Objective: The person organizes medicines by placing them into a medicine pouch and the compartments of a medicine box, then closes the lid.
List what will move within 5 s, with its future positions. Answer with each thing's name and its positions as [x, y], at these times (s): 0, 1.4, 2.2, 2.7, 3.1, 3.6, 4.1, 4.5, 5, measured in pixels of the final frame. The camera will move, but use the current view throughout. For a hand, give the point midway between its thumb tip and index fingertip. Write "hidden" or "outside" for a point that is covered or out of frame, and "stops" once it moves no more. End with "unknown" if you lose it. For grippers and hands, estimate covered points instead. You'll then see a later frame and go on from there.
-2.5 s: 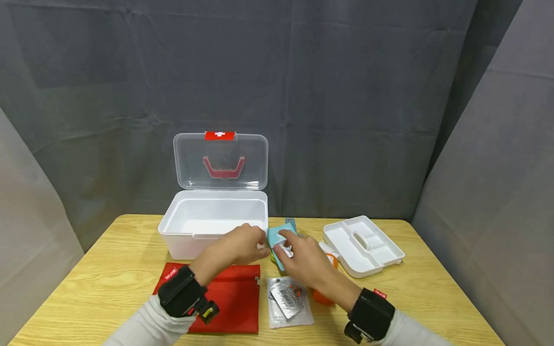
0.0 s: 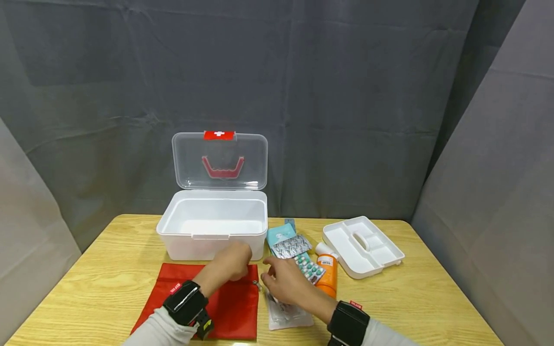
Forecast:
red zippered medicine pouch: [208, 300] [221, 296] [241, 288] [239, 287] [242, 286] stops
left hand: [253, 266] [264, 259] [277, 247] [285, 256] [295, 264] [295, 260] [293, 258] [290, 260] [288, 262]
right hand: [271, 266] [274, 264] [287, 255] [291, 252] [292, 249] [292, 248] [291, 249] [291, 249] [292, 254]

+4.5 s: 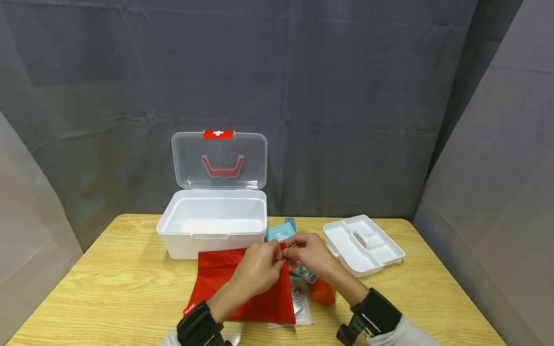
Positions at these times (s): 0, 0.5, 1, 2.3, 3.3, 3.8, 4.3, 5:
red zippered medicine pouch: [242, 285] [241, 286] [242, 288] [250, 287] [259, 281] [269, 275] [273, 274] [269, 271]
left hand: [289, 259] [286, 261] [287, 263] [277, 268] [251, 261] [235, 254] [221, 251] [222, 245]
right hand: [290, 248] [291, 253] [292, 256] [301, 257] [318, 252] [328, 249] [333, 249] [327, 249]

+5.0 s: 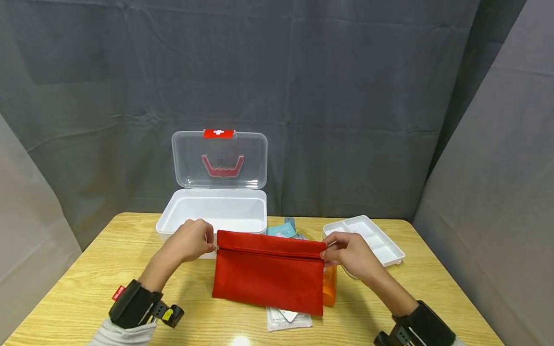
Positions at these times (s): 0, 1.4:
left hand: [222, 245] [278, 241]

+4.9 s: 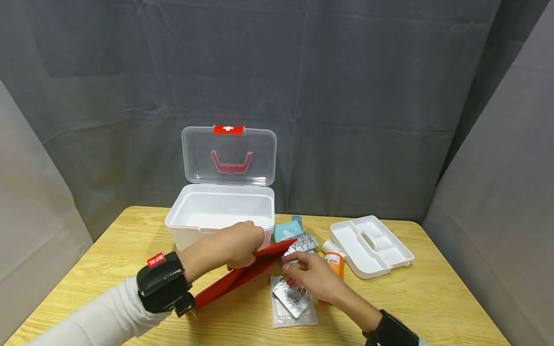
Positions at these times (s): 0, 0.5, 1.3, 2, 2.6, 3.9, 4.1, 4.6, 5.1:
red zippered medicine pouch: [240, 275] [249, 283] [252, 287] [252, 296] [251, 292] [253, 281] [253, 281] [252, 280] [251, 275]
left hand: [259, 255] [271, 260] [274, 261] [282, 286] [268, 274] [258, 255] [259, 255] [257, 250] [257, 247]
right hand: [290, 262] [286, 269] [284, 271] [283, 271] [284, 269] [286, 274] [286, 274] [286, 272] [286, 268]

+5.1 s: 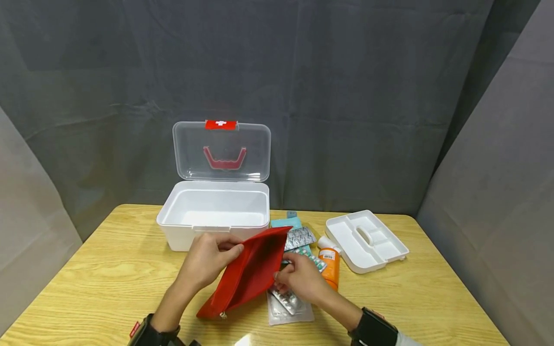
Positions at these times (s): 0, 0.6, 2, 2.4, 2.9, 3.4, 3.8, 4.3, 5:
left hand: [252, 245] [251, 244] [254, 246] [255, 250] [258, 252] stops
right hand: [282, 265] [283, 266] [316, 259] [317, 264] [317, 269] [317, 268] [318, 267] [320, 264] [320, 262]

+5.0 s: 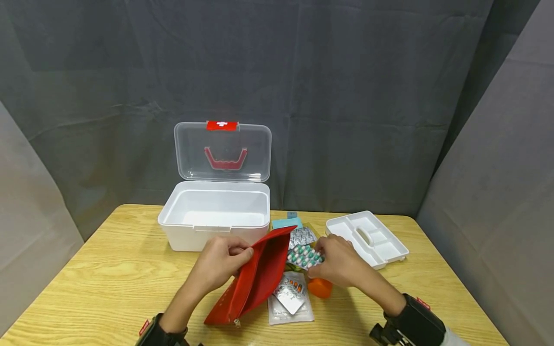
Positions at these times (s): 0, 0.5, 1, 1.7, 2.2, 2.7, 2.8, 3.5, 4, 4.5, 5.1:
blister pack of green and white capsules: [306, 257] [305, 257] [302, 256] [283, 262] [280, 257] [278, 254] [278, 253] [277, 255] [272, 257] stops
right hand: [320, 262] [319, 263] [317, 261] [300, 264] [294, 257] [291, 253] [290, 253] [289, 253] [288, 254] [292, 254] [293, 269]

